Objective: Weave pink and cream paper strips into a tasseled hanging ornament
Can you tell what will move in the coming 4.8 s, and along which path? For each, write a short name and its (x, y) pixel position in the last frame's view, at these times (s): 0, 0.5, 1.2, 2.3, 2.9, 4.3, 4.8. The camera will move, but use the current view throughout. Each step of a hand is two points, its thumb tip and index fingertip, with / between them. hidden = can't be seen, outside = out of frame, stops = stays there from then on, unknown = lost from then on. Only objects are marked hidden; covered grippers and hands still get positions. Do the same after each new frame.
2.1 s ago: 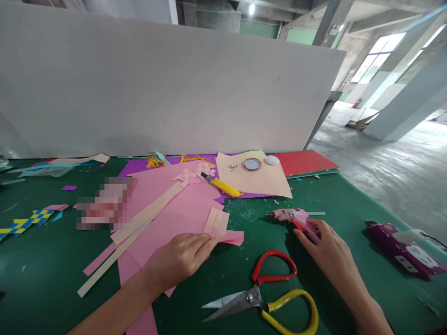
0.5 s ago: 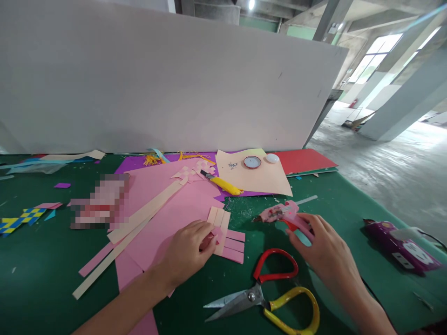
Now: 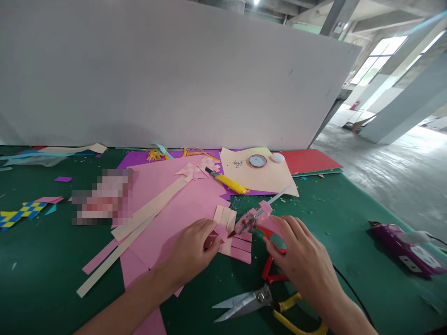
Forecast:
pink and cream woven paper piece: (226, 236) (225, 237) (225, 237) (233, 236) (233, 235) (234, 232) (224, 238)
pink hot glue gun: (258, 219) (259, 220) (258, 220) (320, 219) stops
left hand: (216, 236)/(213, 243) (216, 236)/(215, 241) (216, 235)/(214, 242) (225, 240)/(229, 234) (223, 240)/(228, 233) (223, 248)/(236, 247) (203, 243)/(219, 244)
right hand: (270, 236)/(269, 222) (270, 236)/(268, 224) (270, 236)/(269, 224) (329, 230)/(340, 217) stops

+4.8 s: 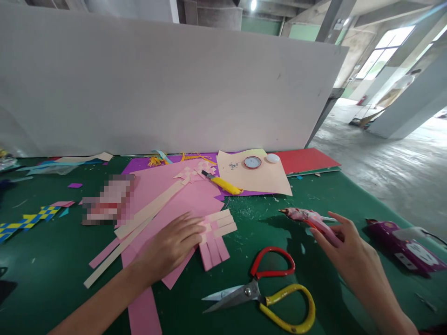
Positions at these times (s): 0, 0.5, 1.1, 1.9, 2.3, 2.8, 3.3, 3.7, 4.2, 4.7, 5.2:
pink and cream woven paper piece: (213, 235) (213, 232) (218, 234) (234, 246) (235, 247) (231, 247) (225, 247) stops
pink hot glue gun: (307, 219) (308, 218) (309, 219) (307, 218) (304, 217) (297, 218) (261, 224) (257, 224) (253, 224) (257, 222) (308, 218)
left hand: (193, 240)/(208, 241) (214, 233)/(216, 209) (220, 223)/(220, 202) (235, 247)/(233, 242) (235, 248)/(233, 246) (229, 242)/(242, 236) (221, 237)/(229, 215) (219, 237)/(228, 216) (220, 237)/(228, 216) (220, 237)/(228, 217) (222, 238)/(229, 212)
right hand: (314, 229)/(327, 215) (313, 228)/(327, 214) (316, 230)/(329, 215) (314, 230)/(328, 214) (311, 230)/(325, 213) (303, 230)/(315, 212) (274, 240)/(273, 212) (270, 239)/(265, 212) (267, 239)/(262, 217) (271, 239)/(267, 214) (314, 232)/(331, 213)

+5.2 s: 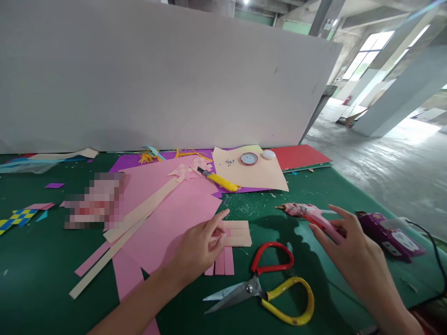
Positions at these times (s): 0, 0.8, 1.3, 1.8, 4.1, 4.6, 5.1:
pink and cream woven paper piece: (226, 243) (230, 244) (223, 251) (222, 253) (213, 248) (214, 251) (217, 255)
pink hot glue gun: (306, 213) (293, 212) (289, 214) (288, 214) (302, 239) stops
left hand: (222, 236)/(228, 210) (230, 239)/(234, 212) (226, 254)/(227, 215) (220, 248)/(216, 208) (212, 244)/(214, 217) (213, 249)/(216, 221) (219, 246)/(218, 220)
right hand: (313, 226)/(328, 207) (299, 221)/(310, 206) (286, 222)/(297, 206) (287, 227)/(283, 219) unknown

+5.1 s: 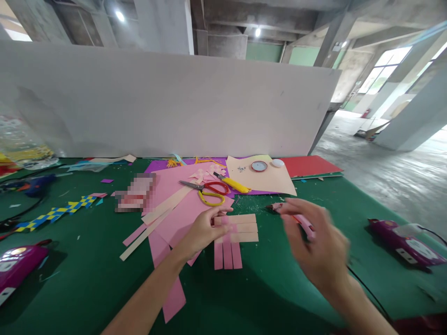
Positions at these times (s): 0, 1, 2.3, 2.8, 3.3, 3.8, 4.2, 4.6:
pink and cream woven paper piece: (231, 235) (229, 238) (221, 225) (220, 227) (219, 229) (222, 218) (234, 230) (225, 233)
left hand: (233, 227)/(232, 210) (233, 227)/(232, 209) (223, 217)/(222, 201) (223, 218)/(223, 202) (222, 220)/(221, 204) (220, 212)/(215, 193) (233, 225)/(227, 198) (226, 228)/(222, 200)
right hand: (288, 256)/(289, 234) (252, 224)/(254, 232) (270, 210)/(269, 212) (249, 229)/(252, 238) (269, 212)/(264, 220) (260, 215)/(252, 220) (240, 234)/(235, 234) (282, 207)/(278, 215)

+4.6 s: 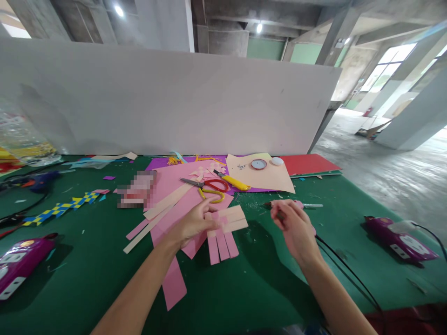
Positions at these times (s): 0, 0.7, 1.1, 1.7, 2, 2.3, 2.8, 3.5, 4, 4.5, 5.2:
pink and cream woven paper piece: (223, 228) (226, 242) (226, 241) (233, 240) stops
pink hot glue gun: (295, 205) (295, 205) (295, 205) (295, 205) (295, 205) (292, 209) (286, 208) (259, 212) (257, 212) (260, 212) (301, 203)
left hand: (225, 222)/(222, 196) (232, 234)/(232, 203) (232, 233)/(233, 210) (240, 230)/(240, 216) (232, 224)/(233, 232) (231, 222)/(229, 230) (232, 221)/(227, 230) (232, 222)/(226, 231) (232, 221)/(226, 230) (232, 221)/(225, 230) (237, 230)/(236, 229)
right hand: (278, 203)/(275, 211) (262, 218)/(260, 223) (251, 228)/(252, 234) (247, 224)/(243, 230) (245, 224)/(239, 223) (286, 214)/(299, 213) (285, 217)/(294, 216) (268, 223)/(271, 219) (268, 222)/(270, 219) (268, 221)/(271, 215) (300, 210)/(311, 208)

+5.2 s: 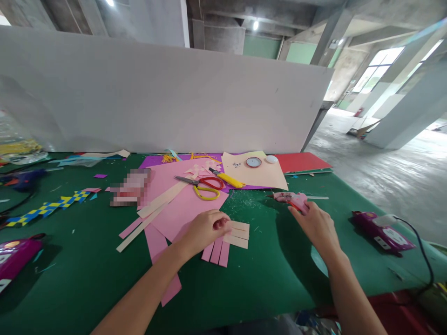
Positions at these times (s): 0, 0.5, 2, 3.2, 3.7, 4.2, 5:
pink and cream woven paper piece: (226, 238) (229, 239) (225, 240) (192, 179) (218, 210) (229, 218) (234, 225)
left hand: (231, 227)/(230, 226) (232, 224)/(229, 221) (228, 226)/(232, 210) (183, 184)/(182, 177) (210, 198)/(207, 188) (224, 211)/(217, 218) (232, 221)/(224, 228)
right hand: (292, 206)/(303, 205) (287, 209)/(297, 207) (229, 226)/(230, 227) (244, 213)/(246, 218) (244, 201)/(240, 208) (232, 217)/(235, 224) (231, 222)/(233, 222)

